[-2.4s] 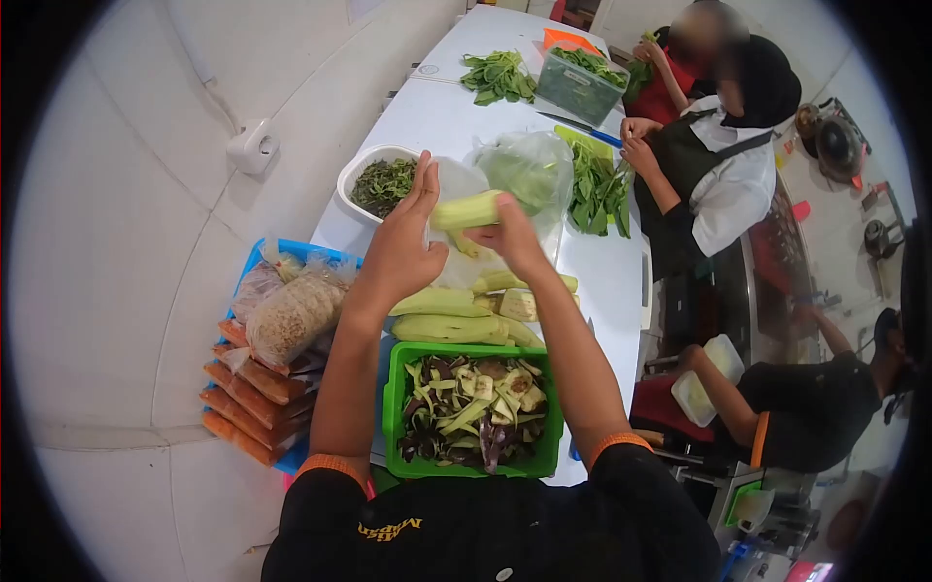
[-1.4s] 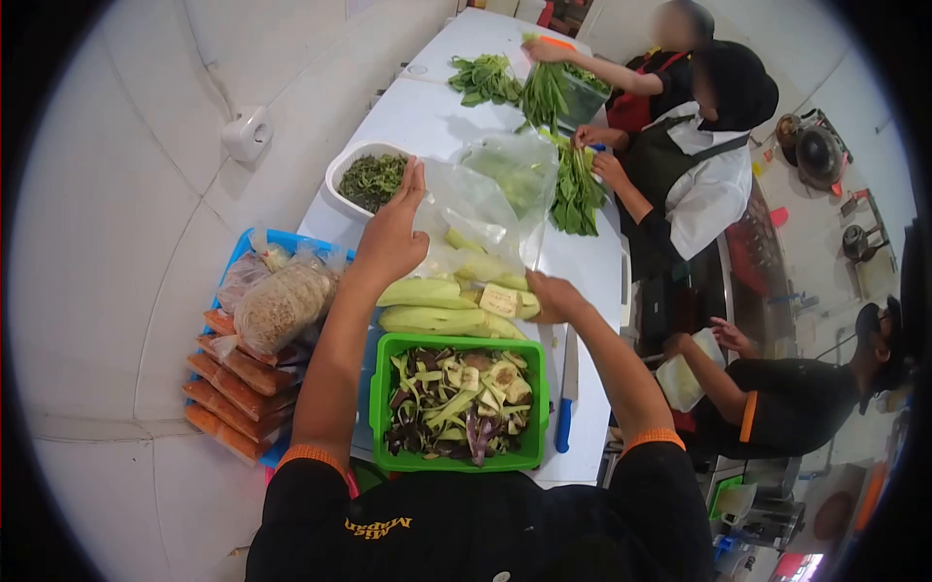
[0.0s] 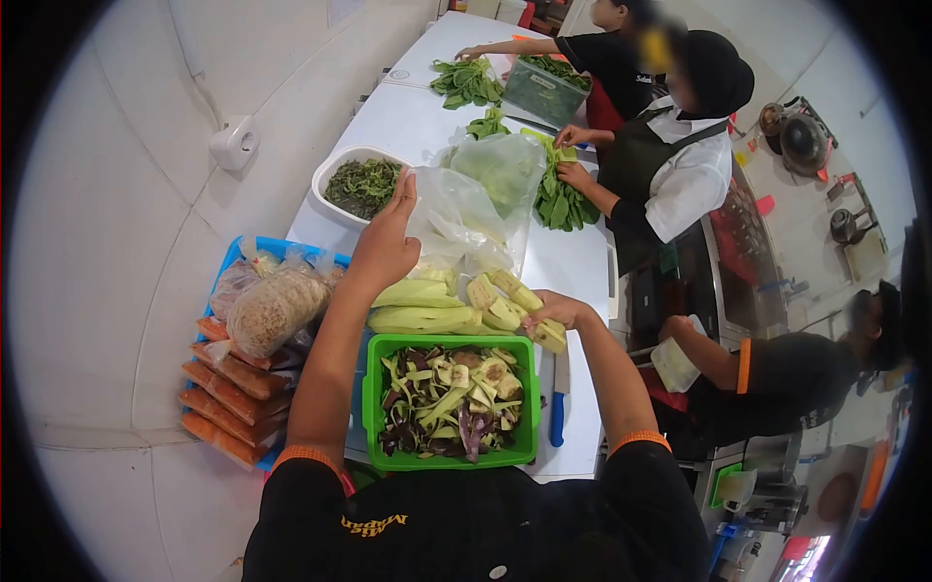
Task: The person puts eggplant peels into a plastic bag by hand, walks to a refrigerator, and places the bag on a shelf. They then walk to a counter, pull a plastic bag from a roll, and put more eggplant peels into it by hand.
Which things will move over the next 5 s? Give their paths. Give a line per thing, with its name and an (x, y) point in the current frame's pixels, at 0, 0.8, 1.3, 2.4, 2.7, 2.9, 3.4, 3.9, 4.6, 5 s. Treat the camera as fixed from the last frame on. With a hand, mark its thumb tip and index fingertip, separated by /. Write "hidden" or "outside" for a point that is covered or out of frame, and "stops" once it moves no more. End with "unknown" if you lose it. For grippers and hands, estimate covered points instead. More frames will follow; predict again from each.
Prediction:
clear plastic bag for eggplants: (459, 221) (468, 227) (489, 232) (486, 206) (474, 233) (490, 240) (492, 243) (488, 236) stops
handful of browned peeled eggplants: (521, 308) (584, 300) (477, 250) (473, 227) stops
short peeled eggplant piece: (482, 292) (482, 292) (482, 292) (482, 292) (482, 292) (511, 298) (517, 279) (463, 243) stops
left hand: (406, 238)/(408, 169) (411, 242)/(418, 171) (429, 258)/(462, 195) (366, 190)/(386, 174) (397, 208)/(405, 173) (421, 227)/(436, 177) (433, 249)/(459, 188) (401, 238)/(425, 179) (405, 226)/(423, 193) (402, 230)/(419, 197)
right hand: (525, 322)/(512, 308) (606, 334)/(574, 298) (482, 265)/(468, 252) (521, 190)/(531, 186) (545, 287)/(550, 290) (505, 315)/(509, 290) (546, 302)/(509, 265) (492, 260)/(490, 242) (422, 330)/(424, 287) (438, 340)/(424, 285)

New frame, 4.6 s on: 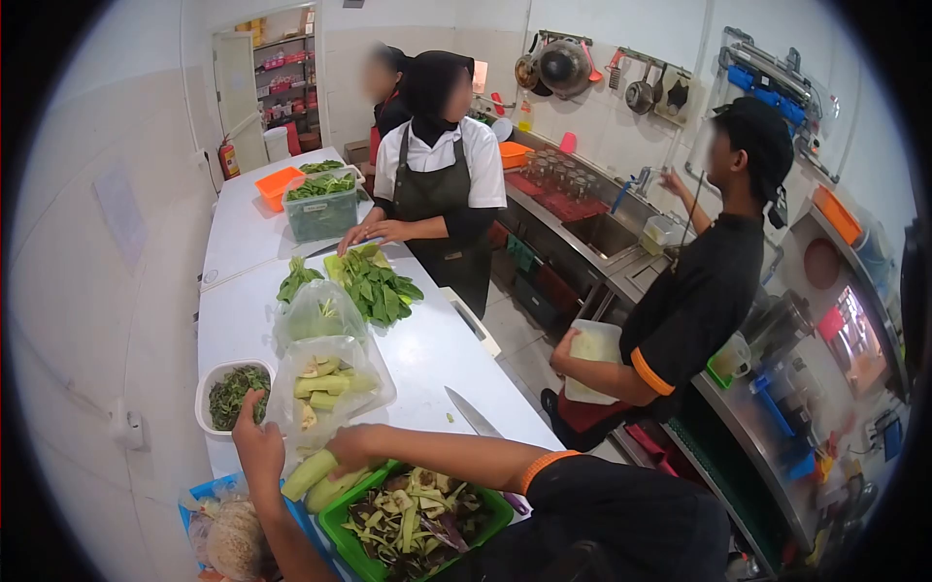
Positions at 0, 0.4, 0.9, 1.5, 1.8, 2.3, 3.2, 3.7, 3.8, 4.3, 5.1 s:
pair of long peeled eggplants: (322, 479) (317, 478) (317, 476) (322, 376) (286, 390) (285, 398) (285, 398) hidden hidden hidden hidden
handful of peeled eggplant pieces: (381, 450) (381, 450) (381, 450) (381, 450) (381, 450) (381, 450) (386, 427) (304, 395) (292, 398) (290, 414) hidden
slim peeled eggplant piece: hidden hidden hidden hidden hidden (340, 476) (340, 476) (340, 476) (340, 476) (343, 477) (301, 397)
left hand: (265, 427)/(259, 393) (265, 432)/(259, 398) (263, 431)/(258, 405) (268, 411)/(265, 404) (274, 414)/(265, 409) (254, 411)/(248, 410) (253, 411)/(251, 388) (271, 393)/(270, 375) (266, 405)/(261, 385) (265, 413)/(264, 392) (255, 408)/(252, 397)
right hand: (342, 488)/(323, 454) (358, 488)/(319, 454) (332, 476)/(311, 451) (362, 369)/(355, 342) (309, 378)/(304, 353) (344, 351)/(330, 315) (385, 435)/(371, 427) (310, 389)/(291, 371) (310, 389)/(301, 376) (366, 474)/(384, 461) (326, 393)/(332, 360)

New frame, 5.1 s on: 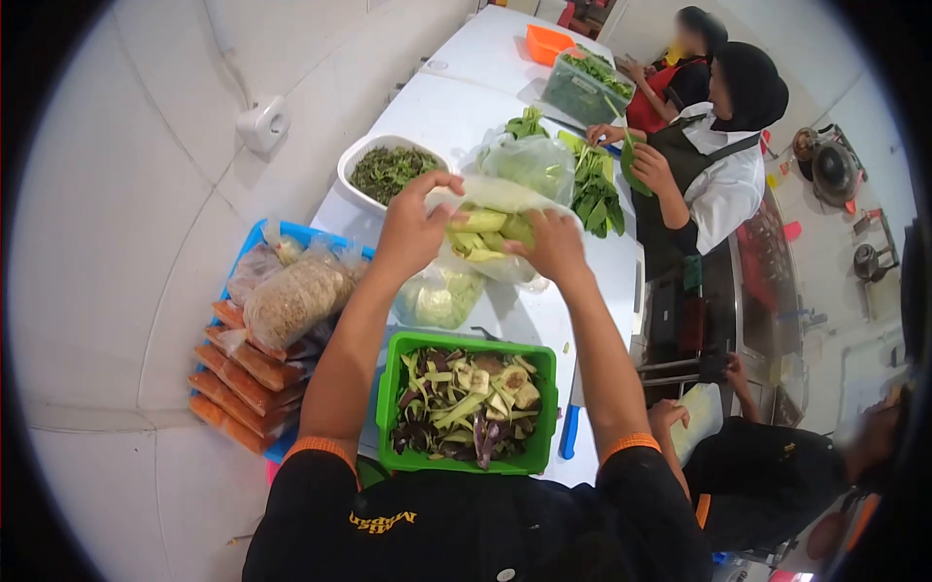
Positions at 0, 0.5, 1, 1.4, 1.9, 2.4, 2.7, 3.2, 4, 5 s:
clear plastic bag for eggplants: (498, 230) (528, 242) (512, 247) (512, 247) (512, 247) (512, 247) (512, 247) (504, 244) (511, 242) (716, 411)
purple eggplant peel strip: (485, 333) (485, 333) (514, 325) (533, 319) (487, 398) (487, 398) (487, 398) (487, 398) hidden hidden
left hand: (450, 203)/(458, 192) (509, 193)/(520, 170) (502, 298)/(518, 278) (456, 379)/(466, 358) (456, 397)/(464, 377) (407, 431)/(410, 415) (413, 432)/(410, 413) (413, 430)/(410, 414) stops
right hand: (509, 243)/(535, 221) (620, 246)/(616, 240) (484, 328)/(487, 325) (534, 313)/(536, 311) (579, 350)/(576, 341) (566, 351)/(563, 347) (574, 348)/(577, 334) (555, 269)/(559, 263) (548, 237)/(543, 243) (838, 409)/(877, 347)

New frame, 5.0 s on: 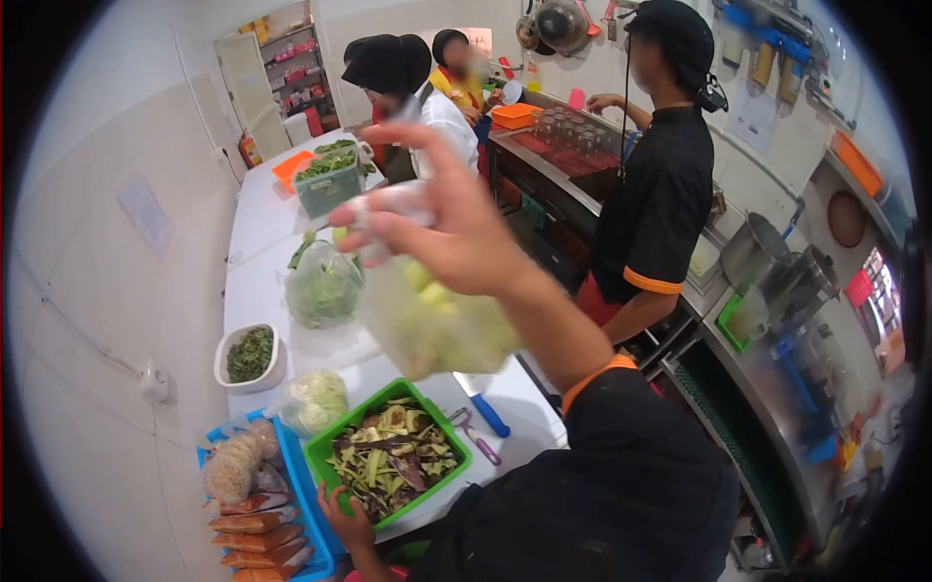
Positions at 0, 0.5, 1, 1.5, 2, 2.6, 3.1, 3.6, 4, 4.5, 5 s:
clear plastic bag for eggplants: (434, 313) (584, 437) (617, 462) (638, 456) (563, 477) (559, 481) (493, 487) (445, 533) (452, 499) (459, 498) (458, 491)
green tray of eggplant peels: (387, 455) (384, 454) (372, 431) stops
left hand: (354, 502)/(345, 492) (469, 482)/(466, 466) (451, 426)/(448, 412) (487, 468)/(478, 445) (569, 491)/(556, 467) (569, 429)/(564, 424) (491, 465)/(493, 464) (416, 523)/(426, 533) (451, 510)/(456, 517) (437, 470)/(445, 476) (432, 471)/(439, 465)
right hand: (375, 220)/(376, 138) (700, 379)/(734, 281) (711, 445)/(725, 360) (680, 463)/(666, 412) (612, 479)/(592, 448) (587, 491)/(566, 493) (522, 437)/(489, 417) (399, 245)/(407, 218) (413, 258)/(404, 243) (470, 489)/(453, 452) (442, 472)/(437, 457)

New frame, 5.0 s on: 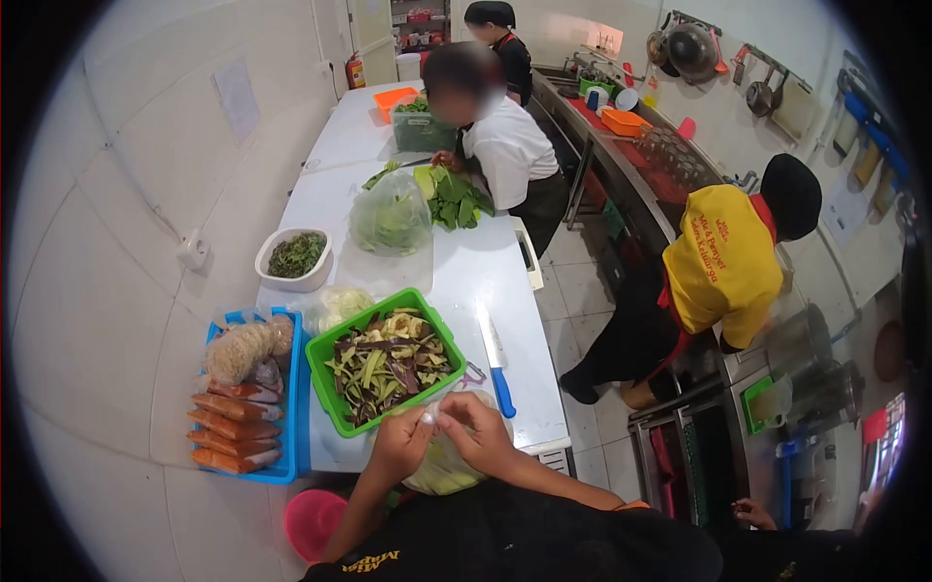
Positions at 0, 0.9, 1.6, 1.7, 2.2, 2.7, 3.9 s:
clear plastic bag for eggplants: (444, 451) (459, 451) (455, 455) (459, 453) (483, 425) (474, 441) (427, 463)
left hand: (430, 419)/(438, 416) (401, 418)/(399, 405) (388, 419)/(392, 408) (383, 420)/(389, 406) (429, 417)/(425, 401) (419, 440)/(413, 422) (426, 455)/(404, 452)
right hand: (439, 424)/(441, 407) (424, 424)/(433, 398) (415, 443)/(415, 429) (415, 438)/(413, 428) (487, 462)/(488, 467) (447, 453)/(428, 440) (431, 477)/(429, 469)

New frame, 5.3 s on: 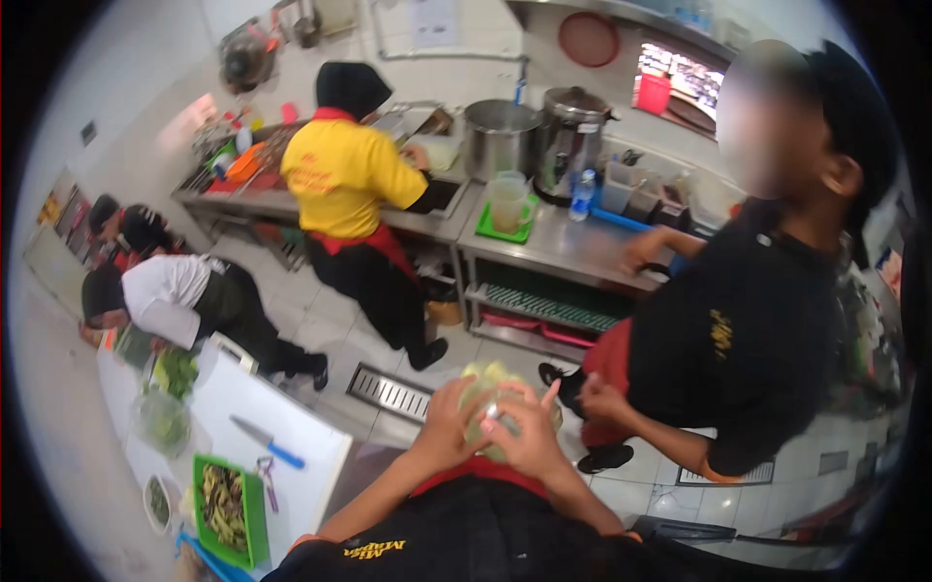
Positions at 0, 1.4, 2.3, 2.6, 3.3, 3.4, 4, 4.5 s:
clear plastic bag for eggplants: (495, 407) (640, 405) (800, 415) (809, 428) (839, 444) (842, 446) (829, 497) (812, 517)
glass refrigerator door: hidden hidden hidden hidden hidden hidden (861, 476) (832, 456)
left hand: (490, 435)/(485, 396) (636, 407)/(632, 405) (800, 413)/(796, 413) (811, 424)/(807, 422) (845, 439)/(840, 438) (847, 445)/(842, 444) (833, 501)/(827, 501) (821, 516)/(814, 515)
right hand: (484, 425)/(485, 422) (680, 487)/(675, 493) (791, 523)/(787, 537) (804, 501)/(799, 511) unknown

